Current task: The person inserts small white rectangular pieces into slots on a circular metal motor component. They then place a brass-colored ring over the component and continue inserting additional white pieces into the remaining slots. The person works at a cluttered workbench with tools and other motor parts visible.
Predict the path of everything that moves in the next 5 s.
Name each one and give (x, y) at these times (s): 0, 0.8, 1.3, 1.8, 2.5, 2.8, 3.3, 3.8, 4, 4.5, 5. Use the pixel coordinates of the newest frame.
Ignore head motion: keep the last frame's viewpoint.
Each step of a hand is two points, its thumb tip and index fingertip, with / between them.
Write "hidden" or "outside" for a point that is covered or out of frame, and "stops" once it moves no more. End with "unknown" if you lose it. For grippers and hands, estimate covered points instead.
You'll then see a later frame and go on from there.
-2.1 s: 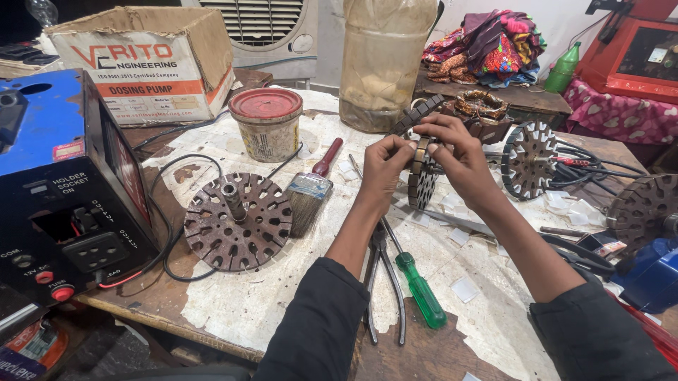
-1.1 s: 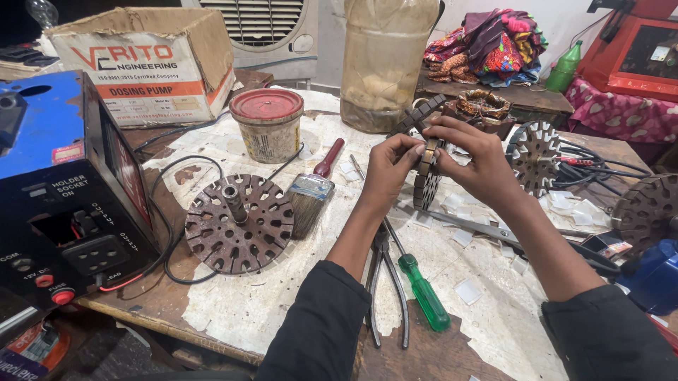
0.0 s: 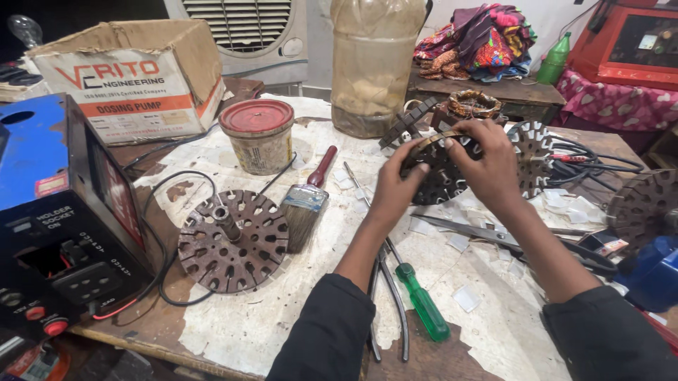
dark slotted metal stator disc with white inserts: (436, 168) (433, 177) (436, 181) (426, 179) (420, 179) (425, 178) (418, 177) stops
left hand: (427, 167)/(425, 143) (421, 161)/(412, 148) (412, 157)/(411, 155) (403, 148)/(400, 157) (377, 142)/(385, 162) (376, 142)/(385, 156) stops
right hand: (449, 142)/(456, 128) (451, 148)/(452, 151) (453, 156)/(458, 148) (457, 153)/(444, 150) (461, 174)/(456, 155) (467, 196)/(473, 192) (466, 203)/(459, 192) (459, 205)/(461, 201) (474, 190)/(464, 172) (469, 213)/(471, 208) (483, 200)/(495, 202)

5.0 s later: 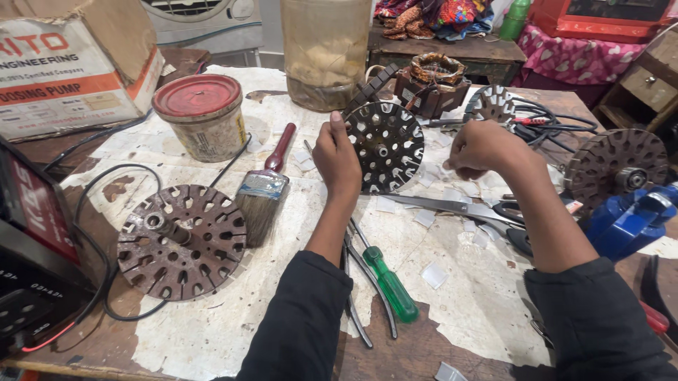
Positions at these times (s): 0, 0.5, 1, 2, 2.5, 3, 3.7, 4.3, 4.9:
right hand: (450, 167)/(461, 168) (445, 151)/(451, 152) (450, 189)/(473, 184) (464, 152)/(460, 147) (465, 166)/(449, 166) (452, 170)/(448, 163) (448, 168)/(442, 169) (429, 167)/(425, 157) (431, 163)/(430, 162)

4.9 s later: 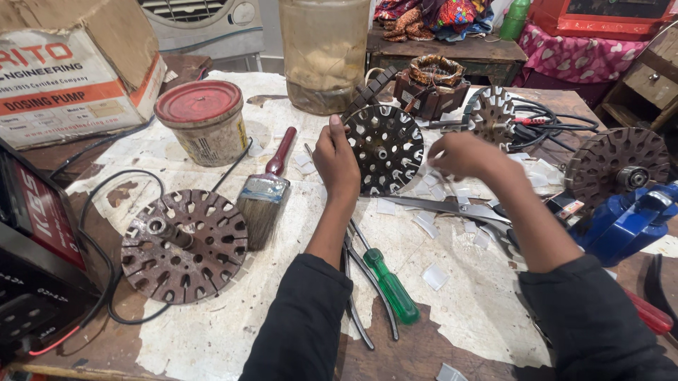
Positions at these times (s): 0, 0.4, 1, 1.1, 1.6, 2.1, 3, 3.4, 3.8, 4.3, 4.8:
dark slotted metal stator disc with white inserts: (382, 152) (381, 151) (381, 151) (381, 151) (381, 152) (381, 153) (385, 152) (389, 151) (409, 145) (378, 147) (380, 150)
small white rectangular insulation piece: hidden (435, 146) (435, 166) (433, 167) (432, 172) (427, 174) hidden hidden hidden hidden hidden
left hand: (335, 117)/(348, 135) (334, 116)/(349, 133) (334, 115)/(348, 132) (334, 116)/(347, 132) (334, 117)/(349, 134) (333, 120)/(349, 134) (334, 159)/(324, 154) (321, 139)/(316, 134) (321, 145)/(310, 141) (343, 117)/(336, 102) (359, 125)/(352, 120)
right hand: (432, 164)/(431, 163) (436, 153)/(430, 150) (430, 185)/(429, 169) (441, 181)/(430, 166) (441, 175)/(426, 144) (425, 186)/(422, 155) (439, 134)/(412, 107) (407, 146)/(413, 108) (431, 151)/(445, 125) (419, 130)/(425, 69) (467, 178)/(449, 151)

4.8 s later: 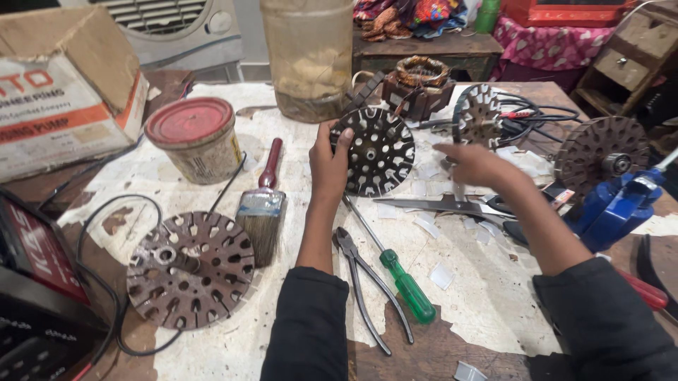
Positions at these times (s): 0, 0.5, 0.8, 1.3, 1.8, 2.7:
dark slotted metal stator disc with white inserts: (372, 152) (366, 155) (357, 155) stops
left hand: (349, 129)/(342, 125) (341, 134)/(337, 125) (331, 137)/(328, 129) stops
right hand: (458, 173)/(438, 148) (429, 184)/(429, 162) (431, 177)/(426, 166) (477, 175)/(498, 151) (480, 171)/(493, 161) (453, 160)/(448, 166)

